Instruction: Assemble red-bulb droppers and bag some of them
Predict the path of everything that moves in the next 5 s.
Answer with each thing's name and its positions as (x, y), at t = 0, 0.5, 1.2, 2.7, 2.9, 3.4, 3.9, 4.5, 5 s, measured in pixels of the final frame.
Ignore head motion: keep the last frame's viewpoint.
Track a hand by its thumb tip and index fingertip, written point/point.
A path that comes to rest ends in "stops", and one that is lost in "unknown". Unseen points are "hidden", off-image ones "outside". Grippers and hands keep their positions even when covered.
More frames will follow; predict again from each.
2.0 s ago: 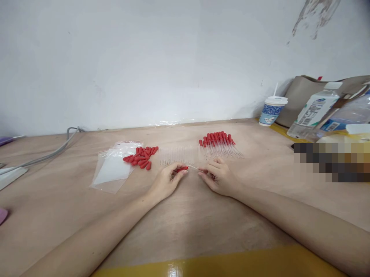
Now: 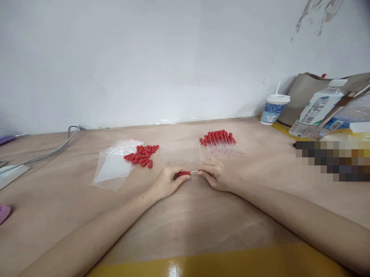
red rubber bulb: (185, 173) (186, 173) (204, 133) hidden hidden hidden hidden hidden hidden
clear glass dropper tube: (197, 172) (196, 173) (210, 143) hidden hidden hidden hidden hidden hidden
red rubber bulb: (150, 164) (150, 164) (150, 164) hidden hidden (184, 167) (185, 167) (187, 173) (185, 172)
clear glass dropper tube: hidden hidden hidden (202, 160) (202, 159) (206, 159) (198, 168) stops
left hand: (190, 176)/(192, 175) (189, 175)/(193, 173) (189, 175)/(191, 172) (152, 162)/(151, 160) (150, 163)/(155, 161) (187, 170)/(188, 169) (189, 170)/(189, 169) (191, 175)/(193, 177) (190, 175)/(191, 175)
right hand: (199, 172)/(199, 176) (197, 172)/(201, 179) (210, 145)/(213, 150) (206, 161)/(208, 159) (204, 160)/(207, 162) (210, 160)/(210, 162) (203, 169)/(200, 171) stops

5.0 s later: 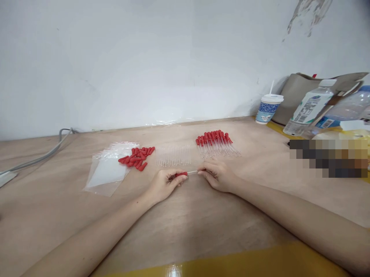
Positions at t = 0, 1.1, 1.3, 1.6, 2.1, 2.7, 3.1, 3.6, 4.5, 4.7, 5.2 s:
red rubber bulb: (182, 175) (179, 174) (192, 149) (202, 134) hidden hidden hidden hidden hidden hidden hidden
clear glass dropper tube: (195, 172) (190, 174) (202, 156) (207, 143) hidden hidden hidden hidden hidden hidden hidden
clear glass dropper tube: hidden hidden hidden hidden hidden hidden hidden (191, 156) (197, 173) (196, 170) (191, 172)
left hand: (186, 177)/(188, 177) (183, 175)/(185, 172) (180, 174)/(182, 170) (181, 176)/(183, 175) (181, 176)/(183, 176) (181, 176)/(183, 176) (181, 176)/(184, 176) (178, 176)/(181, 175) (178, 176)/(179, 175) (180, 176)/(181, 177) (182, 173)/(182, 172)
right hand: (201, 171)/(199, 175) (193, 173)/(195, 177) (203, 156)/(204, 161) (205, 140)/(207, 146) (205, 144)/(208, 147) (206, 142)/(208, 146) (190, 151)/(194, 153) (194, 155)/(197, 157) (201, 172)/(204, 173) (201, 169)/(201, 172) (196, 173)/(194, 175)

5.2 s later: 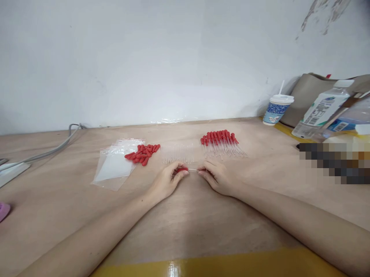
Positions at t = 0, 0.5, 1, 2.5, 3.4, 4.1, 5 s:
red rubber bulb: (183, 169) (186, 175) (185, 175) (186, 170) (200, 140) stops
clear glass dropper tube: hidden hidden hidden hidden hidden (195, 155) (201, 164)
left hand: (187, 171)/(187, 170) (190, 178)/(192, 179) (190, 178)/(191, 176) (186, 175)/(188, 166) (185, 176)/(188, 172) (160, 160)/(159, 161) (183, 172)/(185, 173)
right hand: (201, 171)/(199, 174) (201, 173)/(197, 177) (202, 173)/(197, 174) (202, 171)/(201, 174) (200, 147)/(201, 149) (199, 154)/(200, 157) (206, 166)/(210, 168)

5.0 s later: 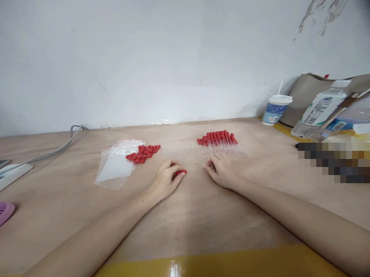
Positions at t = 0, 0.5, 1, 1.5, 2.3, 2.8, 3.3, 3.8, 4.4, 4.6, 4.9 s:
clear glass dropper tube: (201, 164) (198, 167) (197, 171) (197, 166) (198, 171) stops
left hand: (183, 172)/(185, 173) (187, 170)/(188, 169) (187, 171)/(189, 167) (186, 169)/(187, 169) (190, 175)/(191, 177) (189, 173)/(190, 172) (189, 174)/(190, 172) (190, 175)/(192, 169) (191, 177)/(192, 175) (191, 177)/(192, 176) (189, 175)/(192, 169)
right hand: (206, 166)/(209, 167) (204, 167)/(205, 169) (201, 170)/(199, 170) (203, 168)/(199, 168) (201, 171)/(196, 173) (202, 171)/(199, 170) (202, 170)/(200, 173) (201, 173)/(199, 173) (198, 174)/(197, 177) (197, 175)/(197, 178) (198, 173)/(199, 174)

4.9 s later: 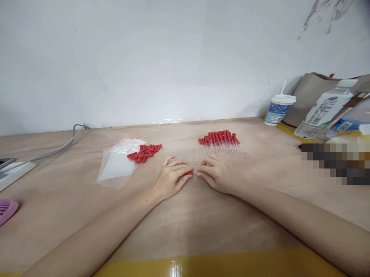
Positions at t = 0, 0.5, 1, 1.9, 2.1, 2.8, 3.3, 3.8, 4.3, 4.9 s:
red rubber bulb: (188, 173) (205, 135) (207, 136) hidden hidden hidden hidden hidden hidden hidden
clear glass dropper tube: (197, 173) (210, 143) hidden hidden hidden hidden hidden hidden hidden hidden
red rubber bulb: hidden hidden hidden hidden hidden hidden (182, 164) (185, 169) (186, 168) (186, 173)
clear glass dropper tube: hidden hidden hidden (196, 154) (199, 158) (202, 160) (196, 163) (196, 169) (198, 167) (197, 172)
right hand: (200, 173)/(201, 174) (209, 141)/(211, 146) (207, 140)/(210, 142) (197, 150)/(199, 150) (202, 160)/(202, 158) (206, 161)/(204, 161) (202, 168)/(196, 164) (201, 169)/(194, 170) (202, 168)/(196, 166) (200, 172)/(196, 173)

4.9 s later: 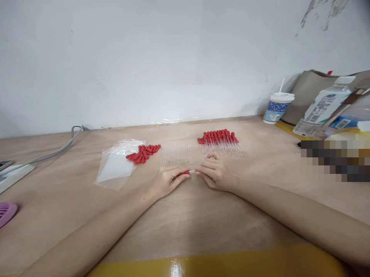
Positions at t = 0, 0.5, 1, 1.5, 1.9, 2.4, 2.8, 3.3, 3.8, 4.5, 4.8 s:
red rubber bulb: (184, 173) (184, 174) (189, 165) (201, 135) (201, 138) hidden hidden hidden hidden hidden hidden
clear glass dropper tube: (195, 172) (194, 174) (200, 168) (205, 144) hidden hidden hidden hidden hidden hidden hidden
clear glass dropper tube: hidden hidden hidden hidden hidden hidden (189, 153) (191, 154) (191, 154) (195, 152) (199, 156)
left hand: (188, 176)/(192, 171) (188, 176)/(192, 172) (185, 180)/(187, 162) (186, 192)/(192, 169) (188, 191)/(194, 169) (183, 173)/(185, 168) (140, 152)/(137, 154) (138, 155)/(135, 156) (140, 154)/(142, 153) (182, 168)/(184, 168) (183, 167)/(186, 165)
right hand: (199, 171)/(195, 172) (192, 173)/(192, 177) (201, 168)/(199, 172) (202, 140)/(206, 144) (201, 142)/(204, 145) (193, 151)/(196, 153) (192, 151)/(195, 155) (192, 149)/(196, 152) (190, 150)/(194, 154) (199, 154)/(200, 154) (204, 158)/(201, 157)

